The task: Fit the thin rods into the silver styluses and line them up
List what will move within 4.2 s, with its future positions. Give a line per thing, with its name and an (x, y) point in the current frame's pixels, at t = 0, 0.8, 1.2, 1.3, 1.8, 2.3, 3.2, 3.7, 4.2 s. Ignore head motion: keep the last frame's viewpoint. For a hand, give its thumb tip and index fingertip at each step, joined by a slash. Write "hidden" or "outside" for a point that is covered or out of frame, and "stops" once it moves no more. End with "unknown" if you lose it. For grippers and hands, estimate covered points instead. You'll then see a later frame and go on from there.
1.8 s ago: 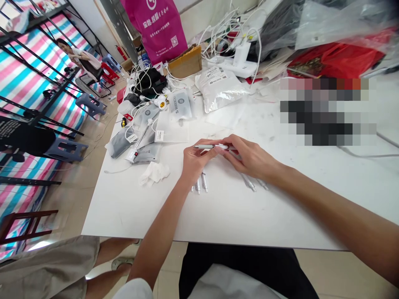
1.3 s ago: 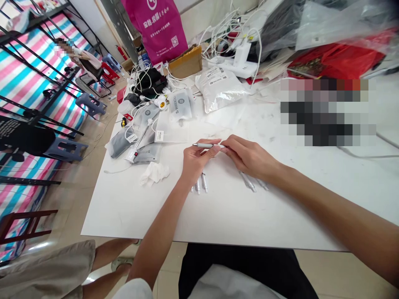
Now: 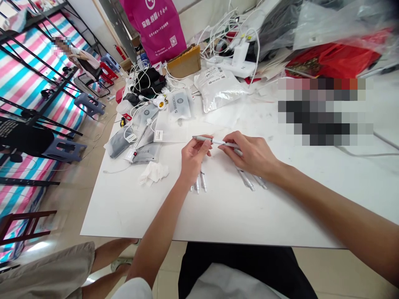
silver stylus with grey grip: (217, 142) (216, 141) (226, 136) (240, 129) (268, 134) (267, 135) (247, 138) (208, 156) (205, 156)
left hand: (212, 141)/(214, 139) (209, 140)/(210, 139) (215, 145)/(214, 139) (215, 146)/(214, 136) (195, 136)/(201, 136) (197, 137)/(204, 139) (235, 159)/(232, 149) (208, 141)/(208, 134) (202, 142)/(202, 132)
right hand: (222, 148)/(224, 143) (224, 144)/(223, 146) (238, 126)/(235, 133) (254, 113)/(241, 125) (280, 100)/(284, 122) (281, 102)/(283, 123) (264, 108)/(261, 132) (216, 166)/(208, 164) (227, 160)/(235, 157)

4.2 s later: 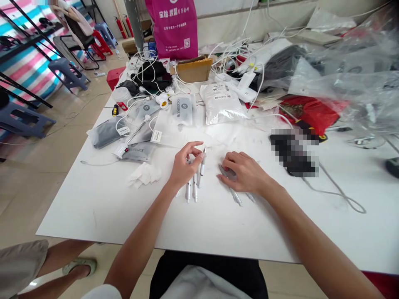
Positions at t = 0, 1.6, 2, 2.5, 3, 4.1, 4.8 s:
silver stylus with grey grip: (202, 168) (198, 180) stops
crumpled white tissue: (144, 174) (144, 174) (144, 174) (144, 174) (170, 179) (173, 175) (175, 175)
left hand: (203, 155)/(205, 145) outside (195, 191)/(192, 199) (151, 159)/(152, 160) (179, 162)/(180, 162) (171, 158)/(167, 160) (175, 160)/(176, 156)

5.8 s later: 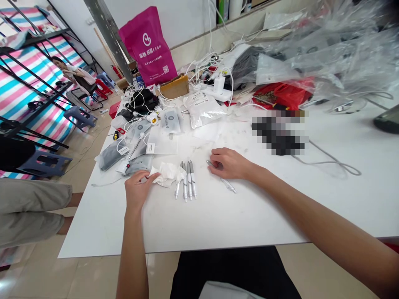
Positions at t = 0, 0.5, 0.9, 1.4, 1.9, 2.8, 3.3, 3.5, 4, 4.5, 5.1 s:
silver stylus with grey grip: (228, 184) (228, 184) (228, 184) (228, 184) (215, 150) (218, 147) (216, 150) (217, 150) (217, 151) (219, 147) (216, 150)
crumpled white tissue: (168, 174) (167, 177) (161, 170) (157, 172) (155, 174) (157, 174) (154, 174) (159, 175) stops
left hand: (157, 173)/(152, 179) (153, 173)/(150, 174) (145, 171)/(146, 169) (141, 170)/(138, 172) (137, 172)/(139, 168) (140, 171)/(142, 169) (134, 166)/(136, 165) (145, 163)/(147, 154) (152, 165)/(148, 167) (147, 166)/(150, 165) (146, 169)/(145, 168)
right hand: (211, 167)/(220, 169) (211, 167)/(220, 169) (210, 169)/(217, 169) (215, 164)/(218, 158) (216, 143)/(212, 148) (215, 142)/(219, 146) (217, 140)/(213, 153) (215, 141)/(210, 149) (209, 148)/(215, 152) (212, 144)/(218, 147) (211, 145)/(215, 152)

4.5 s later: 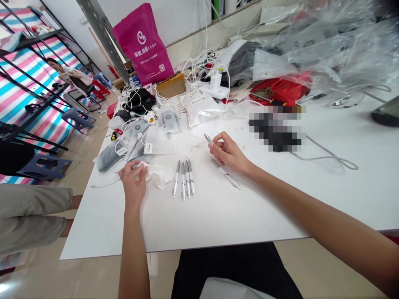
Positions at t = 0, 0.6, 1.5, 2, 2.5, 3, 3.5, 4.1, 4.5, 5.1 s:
silver stylus with grey grip: (214, 146) (212, 149) (211, 152) (205, 160) (210, 157) (208, 156) stops
crumpled white tissue: (158, 175) (157, 177) (147, 177) stops
left hand: (145, 166)/(147, 166) (144, 169)/(143, 168) (169, 159)/(165, 147) (191, 152)/(186, 155) (171, 146)/(170, 151) (194, 156)/(195, 154) (196, 158)/(195, 156) (179, 150)/(180, 146) (165, 147)/(169, 144) (185, 151)/(187, 147)
right hand: (209, 143)/(214, 145) (207, 143)/(212, 151) (208, 146)/(204, 158) (201, 161)/(201, 164) (203, 157)/(203, 159) (202, 158)/(203, 159) (201, 161)/(203, 158) (204, 156)/(206, 156) stops

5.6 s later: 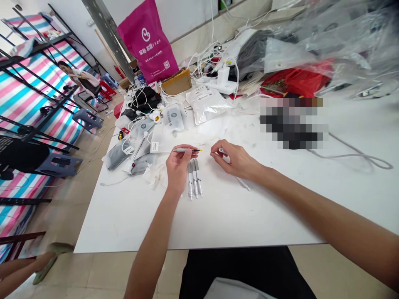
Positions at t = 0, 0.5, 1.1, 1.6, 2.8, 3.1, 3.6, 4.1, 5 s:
silver stylus with grey grip: (223, 153) (210, 154) (210, 155) (208, 155) (209, 151) (207, 153) (208, 153) (207, 149) (255, 142)
left hand: (192, 149)/(192, 148) (199, 152)/(198, 151) (207, 155)/(206, 153) (205, 155)/(203, 153) (195, 151)/(192, 145) (196, 152)/(192, 143) (194, 150)/(194, 150) (190, 150)/(190, 145) (182, 146)/(198, 142)
right hand: (213, 156)/(214, 154) (212, 158)/(211, 156) (210, 159)/(210, 153) (211, 159)/(211, 157) (213, 153)/(211, 152) (212, 156)/(210, 154) (211, 156)/(210, 156) (213, 147)/(215, 151) (262, 109)/(264, 128)

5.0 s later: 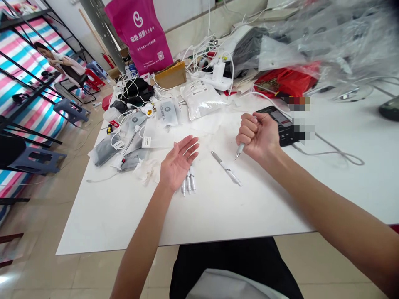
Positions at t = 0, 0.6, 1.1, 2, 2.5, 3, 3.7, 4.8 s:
silver stylus with grey grip: (247, 138) (244, 135) (216, 161) (196, 174) stops
silver stylus with grey grip: (226, 168) (226, 168) (226, 168) (226, 168) (219, 132) (221, 133) (204, 154) (198, 148)
left hand: (176, 141)/(191, 137) (187, 147)/(198, 145) (212, 169)/(211, 164) (195, 154)/(195, 154) (182, 143)/(187, 147) (186, 145)/(191, 147) (199, 153)/(195, 147) (183, 142)/(184, 146)
right hand: (256, 105)/(256, 125) (255, 105)/(255, 123) (224, 154)/(214, 164) (205, 167)/(213, 158) (221, 128)/(219, 132) (224, 128)/(217, 139) (201, 158)/(202, 155) (205, 152)/(199, 148)

